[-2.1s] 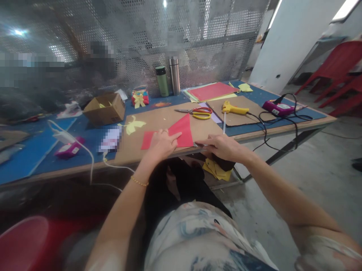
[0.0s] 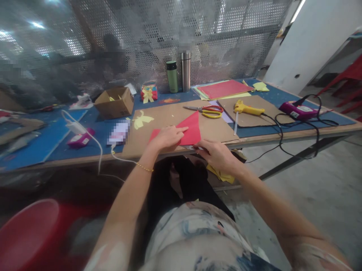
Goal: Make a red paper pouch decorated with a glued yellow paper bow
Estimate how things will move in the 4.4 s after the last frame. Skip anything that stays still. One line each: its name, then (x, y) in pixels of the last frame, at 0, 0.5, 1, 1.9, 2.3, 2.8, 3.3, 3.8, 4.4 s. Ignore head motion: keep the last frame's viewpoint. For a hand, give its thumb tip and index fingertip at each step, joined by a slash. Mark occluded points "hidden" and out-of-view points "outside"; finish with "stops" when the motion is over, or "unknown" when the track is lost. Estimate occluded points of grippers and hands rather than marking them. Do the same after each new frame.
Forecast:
large red paper sheet: (186, 132) (183, 133) (190, 132) (191, 132) stops
small metal knife: (196, 148) (194, 148) (199, 147) (197, 146) (195, 147) (193, 147) (191, 148) (188, 148) (185, 149)
left hand: (181, 133)/(186, 128) (170, 153)/(165, 141) (181, 152)/(175, 140) (171, 140)/(175, 139) (171, 140)/(175, 139) (171, 140)/(175, 139) (170, 140)/(175, 139) (167, 138)/(175, 138) (167, 140)/(176, 138)
right hand: (197, 150)/(194, 150) (197, 151)/(193, 150) (204, 148)/(200, 148) (200, 149)/(197, 149) (200, 149)/(196, 149) (198, 149)/(194, 149) (195, 149)/(192, 150) (193, 150)/(189, 150) (190, 150)/(186, 150)

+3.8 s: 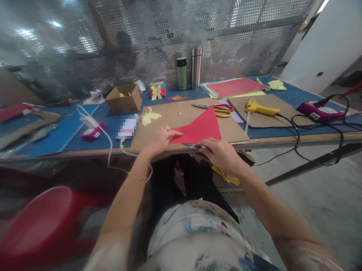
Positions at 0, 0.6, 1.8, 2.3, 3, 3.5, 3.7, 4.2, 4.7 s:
small metal knife: (195, 146) (191, 146) (188, 146) (188, 146) (185, 146) (183, 146) (182, 146) (181, 147) (220, 111)
left hand: (174, 135)/(182, 136) (174, 136)/(183, 135) (176, 135)/(183, 136) (175, 135)/(183, 136) (175, 135)/(183, 136) (175, 136)/(183, 136) (175, 136)/(183, 136) (175, 136)/(183, 136) (185, 143)/(180, 125)
right hand: (200, 148)/(196, 148) (197, 148)/(193, 148) (194, 148)/(191, 149) (192, 149)/(189, 149) (190, 148)/(186, 148) (187, 148)/(184, 147) (185, 147)/(182, 147) (186, 148)/(182, 148) (227, 123)/(222, 120)

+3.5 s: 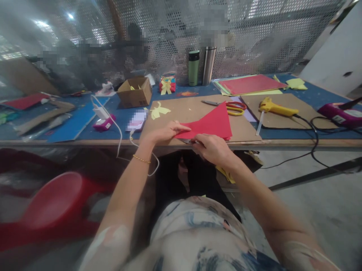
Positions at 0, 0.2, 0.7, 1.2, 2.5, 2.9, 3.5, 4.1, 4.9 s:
large red paper sheet: (210, 125) (210, 125) (209, 125) (207, 125) (202, 117) (198, 116) (208, 88) (204, 79) (194, 117)
narrow red paper strip: hidden hidden hidden hidden hidden hidden (185, 107) (169, 87) (159, 99)
small metal knife: (191, 142) (190, 141) (189, 142) (243, 102) (221, 83) hidden hidden hidden (221, 93)
left hand: (183, 131)/(191, 132) (183, 131)/(191, 132) (182, 131)/(190, 132) (193, 139)/(188, 121) (181, 127)/(180, 132) (179, 124)/(179, 128) (176, 118)/(176, 126) (157, 97)/(159, 100) (196, 138)/(190, 120)
right hand: (195, 144)/(191, 143) (192, 143)/(189, 143) (193, 144)/(189, 143) (239, 120)/(233, 117) (215, 91)/(213, 93) (206, 105)/(209, 105) (224, 87)/(225, 86) (221, 89)/(224, 87) (214, 114)/(211, 103)

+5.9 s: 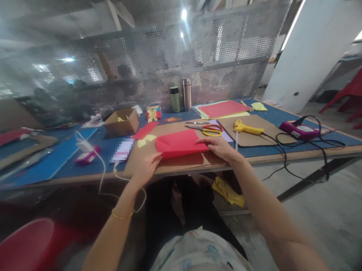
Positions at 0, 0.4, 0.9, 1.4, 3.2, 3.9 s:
left hand: (161, 156)/(164, 154) (160, 154)/(163, 152) (157, 148)/(156, 154) (160, 145)/(159, 144) (163, 147)/(164, 141) (161, 145)/(162, 140)
right hand: (206, 147)/(196, 143) (198, 150)/(194, 151) (195, 142)/(196, 146) (197, 140)/(197, 139) (199, 141)/(198, 140) (197, 139)/(196, 137)

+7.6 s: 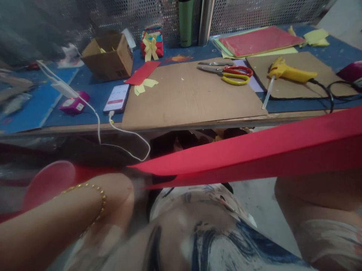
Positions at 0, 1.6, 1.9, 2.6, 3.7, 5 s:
large red paper sheet: hidden hidden (198, 130) (197, 97) (188, 92) (189, 96)

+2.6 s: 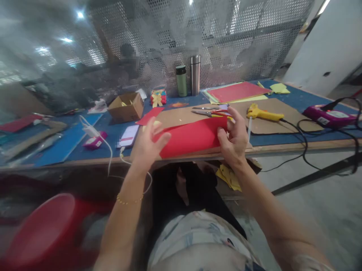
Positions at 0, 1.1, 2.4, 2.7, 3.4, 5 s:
large red paper sheet: (191, 138) (186, 132) (187, 135) (188, 136) (189, 136) (187, 128)
left hand: (167, 134)/(156, 117) (167, 128)/(165, 128) (163, 125)/(162, 134) unknown
right hand: (217, 130)/(226, 107) (206, 125)/(214, 131) (209, 123)/(213, 131) (210, 123)/(214, 130) (210, 124)/(214, 131) (208, 117)/(213, 124)

